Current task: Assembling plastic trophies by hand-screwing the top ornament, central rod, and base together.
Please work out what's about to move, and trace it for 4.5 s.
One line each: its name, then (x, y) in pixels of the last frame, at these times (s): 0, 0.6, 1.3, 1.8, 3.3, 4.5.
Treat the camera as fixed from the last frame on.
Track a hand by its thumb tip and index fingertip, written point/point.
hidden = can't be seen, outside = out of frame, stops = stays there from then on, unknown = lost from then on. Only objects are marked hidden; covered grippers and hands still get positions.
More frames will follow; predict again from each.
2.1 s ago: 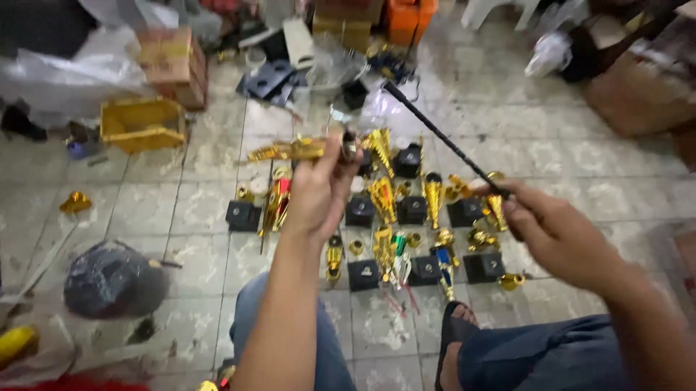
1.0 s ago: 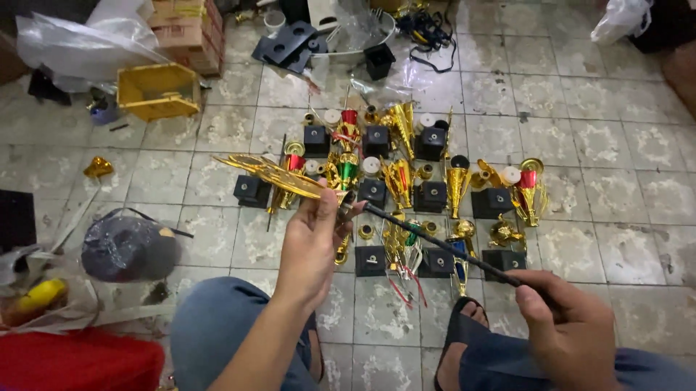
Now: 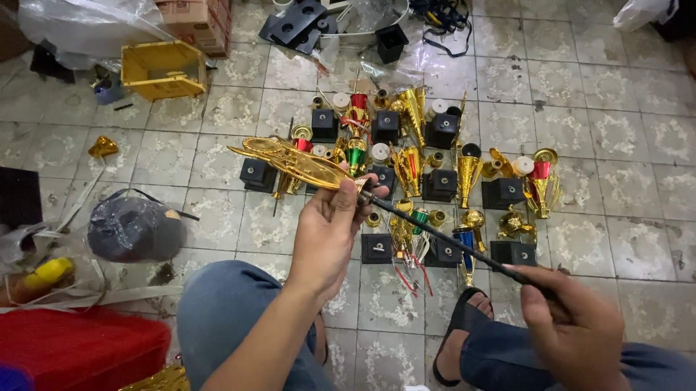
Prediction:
gold leaf-shaped trophy ornament: (294, 164) (280, 150) (277, 152) (284, 151) (283, 153) (289, 151)
black threaded rod: (455, 245) (434, 235) (434, 243) (428, 246) (437, 242) (441, 247)
left hand: (350, 182)/(366, 177) (342, 178)/(358, 171) (342, 189)/(346, 160) (336, 187)/(336, 145) (337, 180)/(344, 165) (346, 181)/(348, 160)
right hand: (529, 290)/(516, 271) (507, 288)/(503, 264) (499, 291)/(493, 257) (505, 286)/(478, 325) (491, 296)/(497, 270) (486, 295)/(490, 278)

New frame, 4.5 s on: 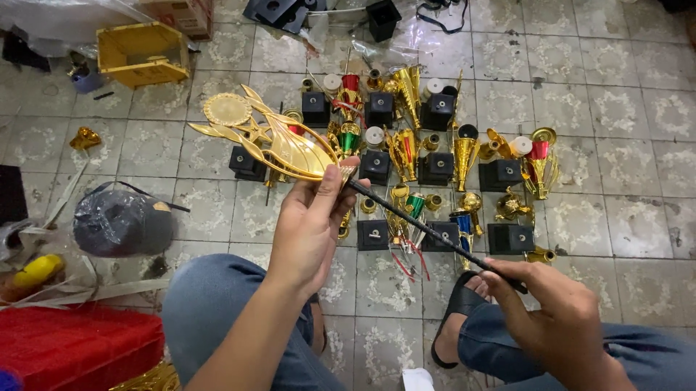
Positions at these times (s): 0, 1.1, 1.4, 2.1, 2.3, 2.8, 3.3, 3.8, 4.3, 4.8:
gold leaf-shaped trophy ornament: (272, 138) (290, 117) (316, 106) (202, 156) (186, 163) (135, 121) (171, 102) (192, 99) (197, 103) (194, 115)
black threaded rod: (437, 236) (420, 239) (417, 261) (242, 259) (230, 252) (290, 221) (316, 226) (334, 221) (341, 214) (331, 210)
left hand: (334, 169)/(337, 147) (352, 175)/(378, 169) (363, 185)/(395, 181) (187, 158)/(229, 148) (172, 155)/(189, 148) (153, 147)/(214, 137) (213, 136)/(250, 134) (230, 129)/(268, 129) (235, 125)/(261, 114) (227, 129)/(247, 123)
right hand: (484, 283)/(489, 266) (465, 296)/(471, 290) (442, 315)/(443, 326) (409, 311)/(406, 293) (360, 302)/(351, 260) (368, 294)/(376, 285) (386, 296)/(387, 309) (405, 283)/(391, 313) (421, 259)/(410, 303) (402, 283)/(405, 266)

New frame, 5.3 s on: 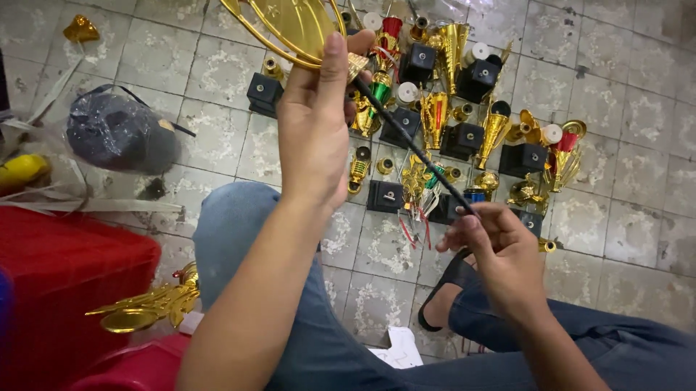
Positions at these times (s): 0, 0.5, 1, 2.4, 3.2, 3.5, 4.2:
gold leaf-shaped trophy ornament: (288, 20) outside (273, 16) outside (88, 74) (89, 80) (64, 125)
black threaded rod: (415, 150) (461, 144) (434, 148) (185, 31) (249, 103) (252, 110) (247, 134)
left hand: (338, 45)/(354, 34) (363, 51)/(383, 23) (333, 66)/(355, 51) (43, 14)/(95, 21) (189, 99)/(201, 95) (170, 122)/(183, 117) (170, 131)/(185, 126)
right hand: (463, 220)/(458, 218) (521, 192)/(503, 223) (509, 200)/(488, 225) (345, 173)/(343, 170) (353, 184)/(344, 188) (354, 181)/(346, 184) (359, 159)/(352, 161)

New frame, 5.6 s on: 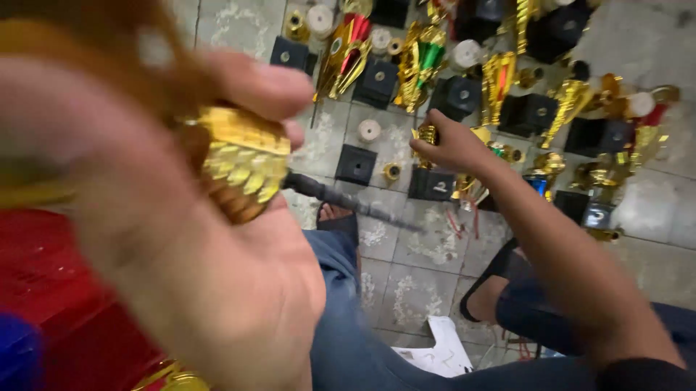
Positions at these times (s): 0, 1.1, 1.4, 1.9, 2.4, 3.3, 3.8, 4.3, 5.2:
gold leaf-shaped trophy ornament: (98, 65) outside (675, 144) outside outside outside outside outside (645, 121)
black threaded rod: (353, 203) outside (543, 384) outside outside (645, 389) outside outside (571, 362)
gold and green ribbed trophy stem: (425, 139) (627, 260) (613, 240) (622, 264) (624, 257) (646, 281) (650, 296) (617, 284) (628, 263)
left hand: (309, 71)/(334, 52) outside/(629, 306) (674, 267)/(633, 208) (685, 299)/(653, 231) (668, 295)/(664, 239) outside (689, 338)/outside (673, 321)/(676, 266) (637, 245)/(622, 217)
right hand: (412, 143)/(424, 135) outside outside outside outside outside outside outside outside/(649, 265)

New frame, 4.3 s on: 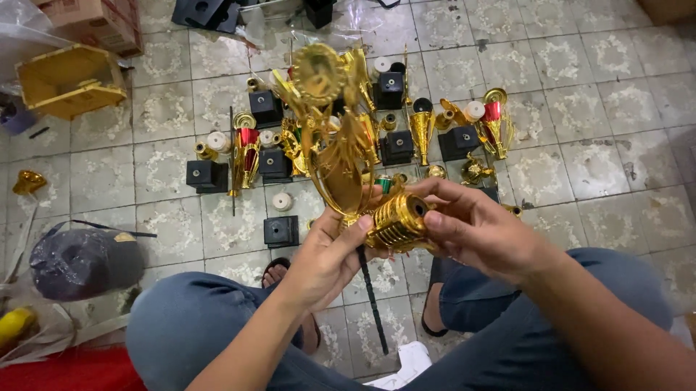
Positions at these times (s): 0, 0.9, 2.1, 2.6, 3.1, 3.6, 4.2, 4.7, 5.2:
gold leaf-shaped trophy ornament: (332, 130) (295, 125) (407, 171) (382, 206) (299, 133) (192, 118) (30, 173) (33, 176) (106, 140)
black threaded rod: (372, 299) (355, 280) hidden hidden (361, 270) (341, 257) (271, 216) (278, 216) (308, 220)
gold and green ribbed trophy stem: (396, 222) (409, 207) (414, 232) (411, 238) (392, 223) (384, 229) (379, 232) (382, 232) (377, 245)
round gold stem cap: (414, 210) (426, 194) hidden hidden (398, 204) (384, 222) (372, 227) (367, 231) (365, 244)
left hand: (369, 221)/(381, 192) (338, 187)/(349, 177) (397, 222)/(392, 204) (395, 228)/(389, 215) (372, 208)/(369, 199) (280, 177)/(283, 155) (134, 183)/(118, 148) (142, 189)/(120, 144) (254, 192)/(245, 139)
right hand: (428, 223)/(406, 203) (425, 183)/(393, 200) (410, 206)/(389, 228) (400, 207)/(381, 221) (418, 192)/(394, 230) (382, 237)/(383, 219) (375, 245)/(384, 229) (373, 251)/(399, 242) (370, 263)/(403, 258)

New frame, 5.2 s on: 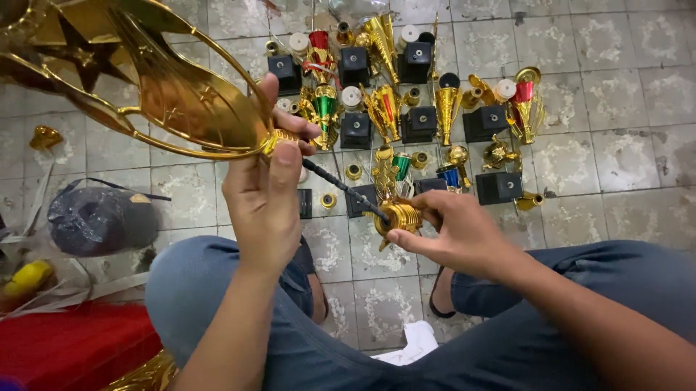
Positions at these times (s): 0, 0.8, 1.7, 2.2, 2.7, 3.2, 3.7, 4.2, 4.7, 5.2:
gold leaf-shaped trophy ornament: (130, 78) (375, 93) (337, 90) (310, 77) (99, 145) (81, 111) (64, 79) (55, 103) (289, 172) hidden
black threaded rod: (339, 185) (423, 259) (439, 273) (414, 260) (239, 202) (151, 179) (188, 188) (225, 198) (419, 274) (393, 259)
gold and green ribbed trophy stem: (399, 220) (410, 218) (402, 206) (387, 200) (175, 157) (100, 116) (98, 104) (149, 142) (344, 206) (380, 258)
round gold stem cap: (387, 218) (406, 196) (392, 185) (377, 182) (296, 156) (201, 125) (87, 87) (106, 115) hidden hidden
white cylindrical spacer: (296, 173) (296, 173) (296, 173) (296, 173) (296, 173) (314, 154) (338, 127) (375, 86) (588, 217) (472, 303)
left hand: (286, 150)/(276, 91) (408, 186)/(435, 161) (374, 165)/(414, 161) (406, 200)/(388, 164) (146, 110)/(140, 110) (107, 97)/(122, 104) (88, 87)/(113, 94) (97, 94)/(128, 77) (337, 177)/(353, 179) (370, 244)/(382, 244)
right hand: (391, 238)/(426, 236) (412, 203)/(444, 234) (411, 215)/(415, 229) (424, 208)/(410, 223) (414, 218)/(394, 224) (321, 175)/(323, 178) (315, 158)/(311, 146) (378, 114)/(385, 72) (548, 254)/(553, 181) (453, 349)/(449, 283)

